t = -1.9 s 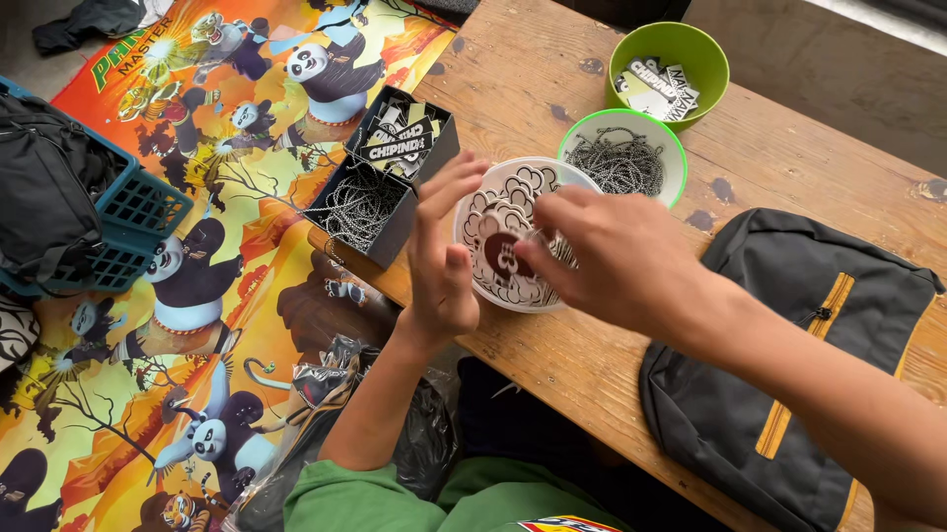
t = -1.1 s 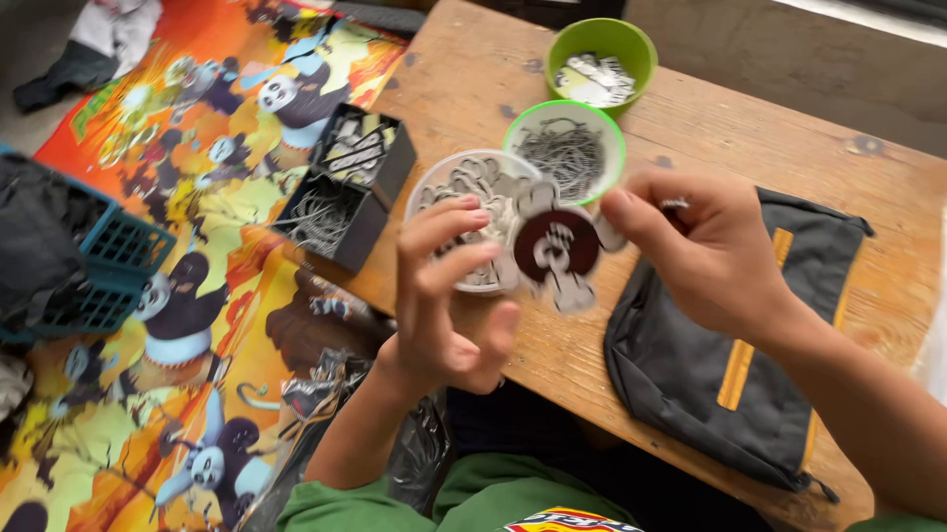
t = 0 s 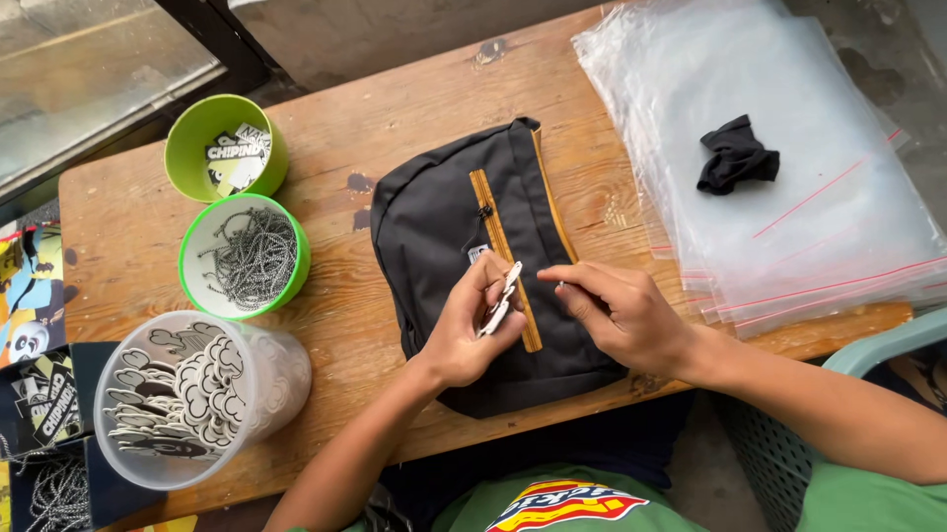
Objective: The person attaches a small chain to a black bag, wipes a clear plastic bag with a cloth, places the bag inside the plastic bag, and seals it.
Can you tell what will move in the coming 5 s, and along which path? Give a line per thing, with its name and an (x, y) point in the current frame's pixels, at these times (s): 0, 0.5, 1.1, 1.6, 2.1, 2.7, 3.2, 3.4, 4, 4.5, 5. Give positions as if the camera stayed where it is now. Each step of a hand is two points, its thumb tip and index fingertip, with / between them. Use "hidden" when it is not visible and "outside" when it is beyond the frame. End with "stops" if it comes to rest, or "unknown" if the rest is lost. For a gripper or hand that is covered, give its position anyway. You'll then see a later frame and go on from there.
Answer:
skull-and-crossbones tag: (502, 300) (523, 310) (522, 310) (522, 309) (528, 311) (543, 332) (559, 332) (566, 322) (562, 322) (570, 319) (567, 330)
small metal ball chain: (559, 284) hidden hidden (544, 302) (539, 310) (578, 325) (587, 324) (597, 318) (606, 313) (605, 308) (616, 328)
left hand: (524, 314)/(488, 307) (530, 312)/(512, 314) (529, 311)/(515, 316) (530, 310)/(515, 316) (540, 317)/(527, 312) (548, 336)/(541, 320) (584, 343)/(601, 293) (589, 328)/(606, 289) (601, 321)/(597, 315) (604, 320)/(605, 299) (611, 327)/(611, 325)
right hand: (562, 281)/(540, 275) (554, 300)/(544, 297) (550, 304)/(540, 306) (552, 303)/(534, 293) (550, 308)/(543, 306) (606, 309)/(608, 317) (606, 318)/(605, 326) (608, 314)/(606, 320) (614, 294)/(608, 293) (619, 306)/(619, 316) (634, 372)/(632, 341)

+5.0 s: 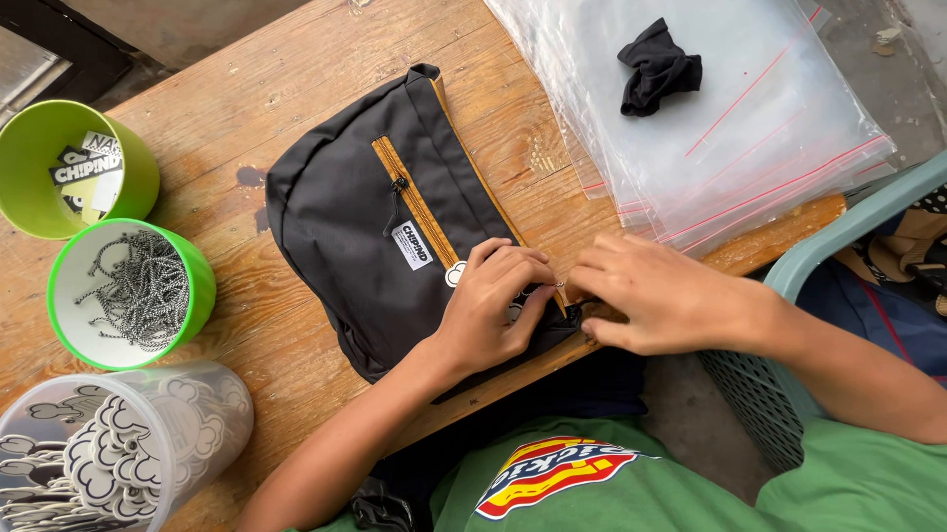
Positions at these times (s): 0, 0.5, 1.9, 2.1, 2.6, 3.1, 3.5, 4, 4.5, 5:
right hand: (585, 327)/(579, 294) (581, 319)/(583, 310) (567, 283)/(583, 290) (566, 284)/(576, 290) (564, 279)/(571, 286) (562, 275)/(563, 287) (561, 277)/(564, 286) (557, 272)/(557, 274) (558, 274)/(587, 268) (568, 307)/(566, 293)

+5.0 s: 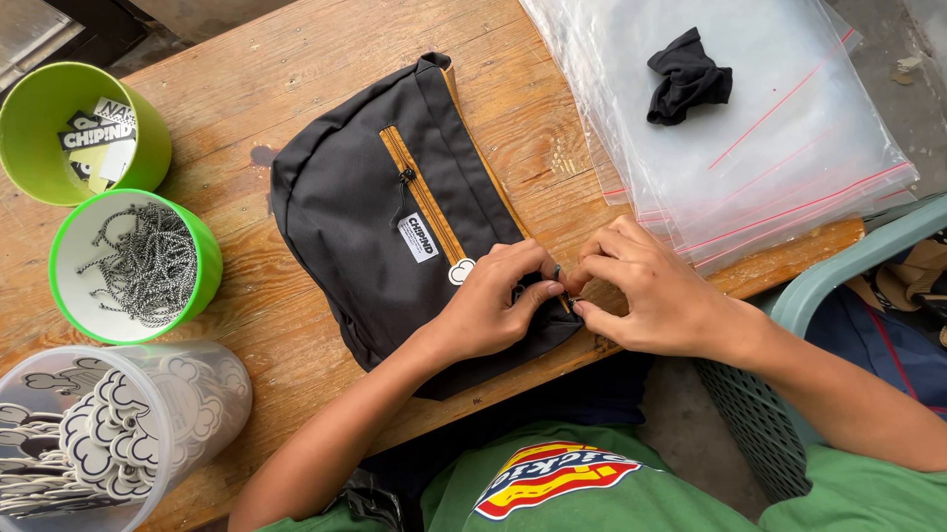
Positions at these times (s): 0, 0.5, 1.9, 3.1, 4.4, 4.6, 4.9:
left hand: (560, 283)/(550, 290) (563, 276)/(557, 282) (536, 303)/(512, 310) (545, 292)/(537, 272) (547, 308)/(546, 283) (542, 297)/(550, 275) (536, 291)/(553, 273)
right hand: (581, 309)/(580, 295) (578, 319)/(586, 319) (576, 292)/(597, 302) (559, 286)/(549, 278) (555, 293)/(551, 298) (552, 292)/(549, 300) (559, 291)/(556, 295)

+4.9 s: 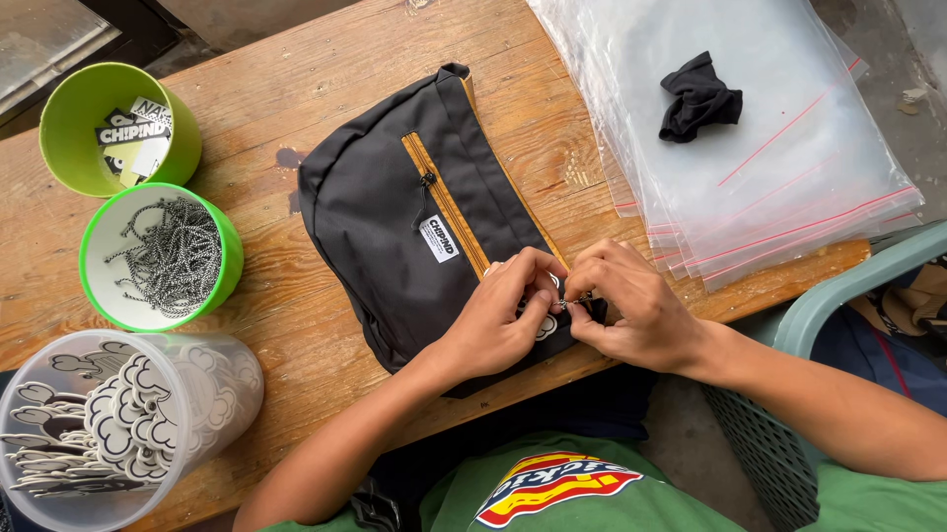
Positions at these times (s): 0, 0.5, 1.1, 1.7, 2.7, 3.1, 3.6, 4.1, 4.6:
left hand: (549, 297)/(566, 279) (551, 295)/(566, 279) (558, 292)/(565, 294) (553, 300)/(553, 305) stops
right hand: (572, 297)/(569, 300) (573, 295)/(567, 301) (572, 284)/(570, 296) (571, 294)/(582, 295) (566, 303)/(574, 307) (579, 296)/(588, 301) (570, 296)/(574, 303) stops

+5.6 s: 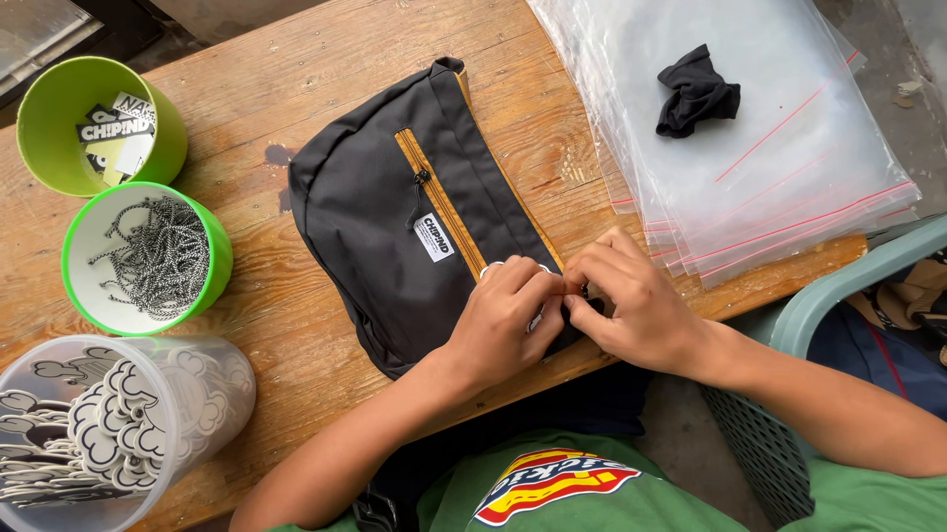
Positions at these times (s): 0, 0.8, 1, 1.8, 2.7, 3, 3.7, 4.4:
skull-and-crossbones tag: (527, 300) (532, 307) (530, 308) (509, 312) (572, 338) (886, 358) (835, 370) (862, 374)
small metal ball chain: hidden (567, 295) (570, 297) (557, 315) (520, 395) (792, 372) hidden hidden
black bag with yellow zippers: (423, 225) (423, 225) (423, 225) (423, 225) (744, 280) outside outside outside
left hand: (555, 296)/(561, 298) (558, 293)/(556, 300) (558, 293)/(554, 302) (581, 432)/(584, 392) (507, 323)/(504, 294) (926, 336)/outside (910, 378)/(943, 350) (698, 225)/(697, 209)
right hand: (570, 292)/(574, 296) (574, 287)/(575, 295) (575, 290)/(578, 297) (479, 194)/(484, 156) (935, 240)/outside outside outside (879, 293)/(919, 262)

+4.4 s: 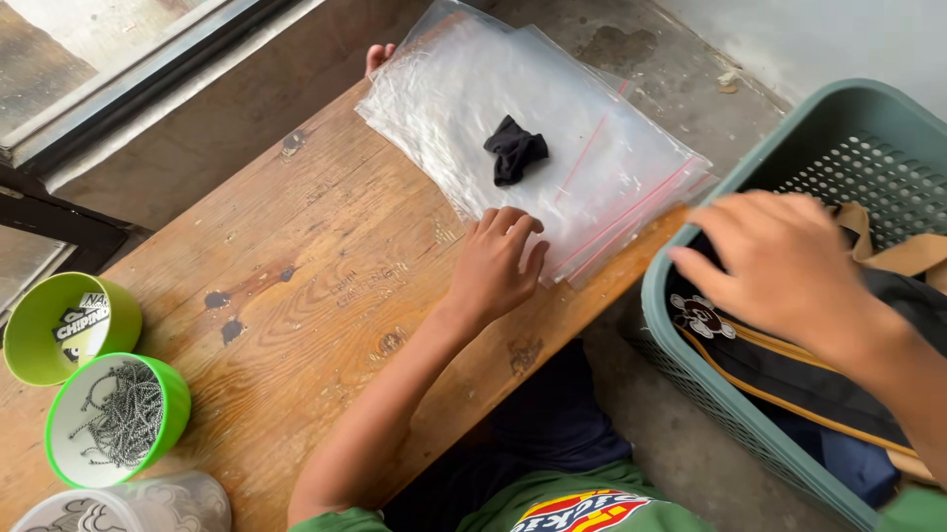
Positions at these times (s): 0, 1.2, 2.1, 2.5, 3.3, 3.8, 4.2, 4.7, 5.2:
black cloth: (513, 149) (393, 261) (340, 426) (325, 362) (238, 281) (266, 286) (304, 212) (328, 164) (347, 194)
clear plastic zip bag: (536, 148) (342, 276) (341, 297) (333, 304) (344, 297) (352, 300) (355, 301) stops
left hand: (542, 245)/(536, 234) (354, 364)/(342, 361) (304, 369)/(263, 335) (332, 402)/(245, 337) (368, 402)/(251, 342) (370, 409)/(265, 338) (368, 407)/(277, 334) (369, 415)/(291, 338) (372, 414)/(296, 338)
right hand: (679, 250)/(697, 217) (395, 267)/(374, 258) (356, 427)/(355, 420) (352, 356)/(312, 366) (247, 275)/(230, 266) (279, 294)/(268, 286) (298, 195)/(313, 192) (336, 150)/(329, 144) (360, 194)/(350, 186)

